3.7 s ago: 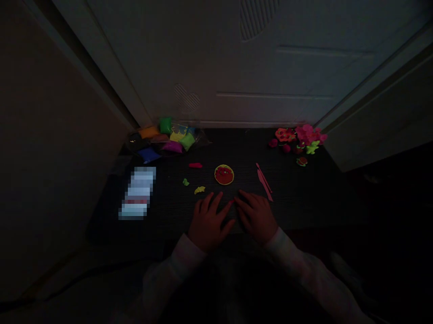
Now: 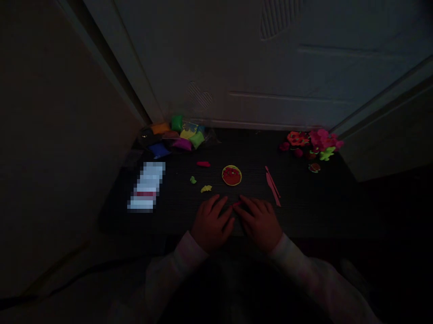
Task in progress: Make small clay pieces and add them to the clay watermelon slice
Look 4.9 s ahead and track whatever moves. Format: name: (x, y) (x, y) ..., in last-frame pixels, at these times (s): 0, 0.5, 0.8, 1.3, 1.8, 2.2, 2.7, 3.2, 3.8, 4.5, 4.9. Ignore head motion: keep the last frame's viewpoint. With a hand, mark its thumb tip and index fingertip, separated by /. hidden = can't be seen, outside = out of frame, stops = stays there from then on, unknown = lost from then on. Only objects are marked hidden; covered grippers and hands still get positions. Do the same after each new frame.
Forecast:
left hand: (232, 220)/(233, 209) (230, 219)/(233, 209) (230, 219)/(232, 209) (230, 219)/(233, 209) (239, 225)/(240, 204) (242, 223)/(241, 203) (244, 224)/(242, 203) (244, 222)/(241, 203) (238, 219)/(238, 204) stops
right hand: (243, 217)/(233, 208) (243, 215)/(235, 204) (240, 216)/(232, 207) (243, 214)/(236, 202) (248, 211)/(242, 203) stops

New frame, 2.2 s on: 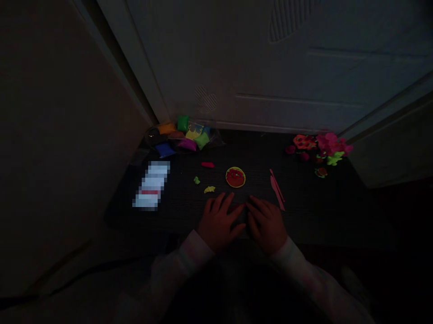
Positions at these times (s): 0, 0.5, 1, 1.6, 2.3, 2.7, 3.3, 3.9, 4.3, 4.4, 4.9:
right hand: (251, 214)/(245, 205) (251, 214)/(245, 205) (251, 214)/(245, 204) (251, 213)/(246, 203) (249, 215)/(244, 204) (249, 216)/(243, 205) (250, 214)/(245, 203) (247, 207)/(242, 202) (249, 206)/(244, 201) (251, 207)/(245, 200) (252, 212)/(243, 203)

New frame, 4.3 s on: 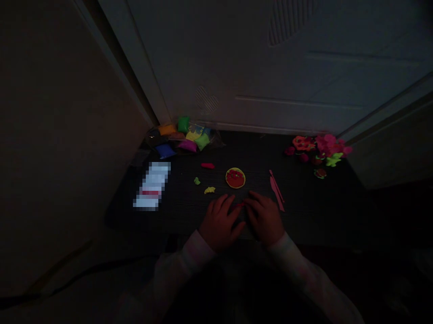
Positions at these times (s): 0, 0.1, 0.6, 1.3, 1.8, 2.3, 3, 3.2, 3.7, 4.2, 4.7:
right hand: (249, 206)/(244, 201) (251, 207)/(244, 200) (251, 213)/(242, 204) (254, 212)/(247, 203) (252, 213)/(245, 204) (251, 215)/(244, 205) stops

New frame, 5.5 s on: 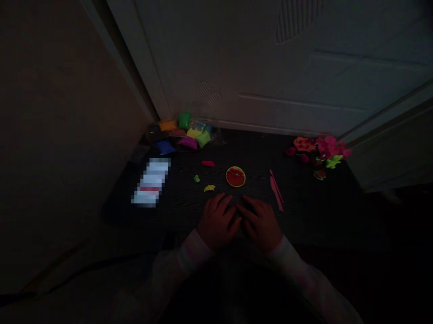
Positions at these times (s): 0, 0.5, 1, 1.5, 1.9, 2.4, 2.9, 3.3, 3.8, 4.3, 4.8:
left hand: (239, 219)/(238, 208) (238, 219)/(237, 207) (236, 220)/(236, 208) (234, 221)/(235, 210) (235, 221)/(236, 209) (235, 221)/(234, 211) (235, 221)/(235, 211) (235, 221)/(235, 212) (234, 221)/(233, 214) (222, 219)/(223, 220) (220, 218)/(222, 219)
right hand: (246, 216)/(237, 205) (247, 216)/(238, 205) (245, 217)/(236, 206) (246, 217)/(236, 206) (245, 217)/(236, 206) (244, 219)/(234, 207) (246, 218)/(236, 207) (244, 219)/(234, 208) (243, 220)/(233, 209) (243, 223)/(230, 211) (241, 223)/(227, 214)

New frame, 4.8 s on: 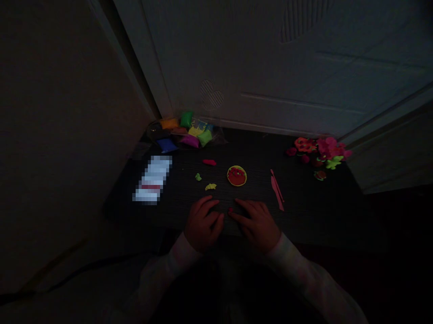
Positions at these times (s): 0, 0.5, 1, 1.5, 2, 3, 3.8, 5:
small red clay piece: (230, 212) (234, 208) (229, 209) hidden hidden (246, 197) stops
light green clay lump: (198, 176) (198, 176) (198, 176) (198, 176) (198, 176) (198, 176) (228, 206) (214, 200)
left hand: (221, 216)/(222, 217) (221, 216)/(222, 217) (221, 216)/(223, 216) (221, 216)/(223, 216) (221, 216)/(222, 216) (214, 206)/(218, 199) (227, 205)/(227, 201) (215, 202)/(212, 197)
right hand: (242, 222)/(228, 213) (245, 214)/(237, 206) (237, 221)/(228, 211) (236, 220)/(228, 211) (231, 212)/(231, 203) (248, 202)/(249, 195) (252, 217)/(247, 209) (259, 213)/(255, 219)

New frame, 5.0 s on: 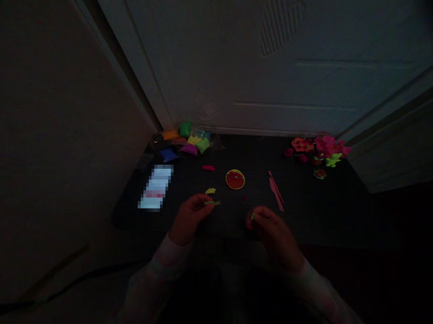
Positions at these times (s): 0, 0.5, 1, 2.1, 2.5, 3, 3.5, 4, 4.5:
light green clay lump: (212, 203) (203, 194) (199, 180) stops
left hand: (214, 206)/(212, 201) (208, 197)/(204, 191) (200, 181)/(200, 176) stops
right hand: (255, 214)/(253, 220) (258, 205)/(261, 204) (260, 204)/(261, 203) (258, 215)/(254, 210) (257, 224)/(252, 214) (260, 226)/(256, 216) (258, 213)/(253, 208) (257, 224)/(252, 209) (259, 225)/(256, 208)

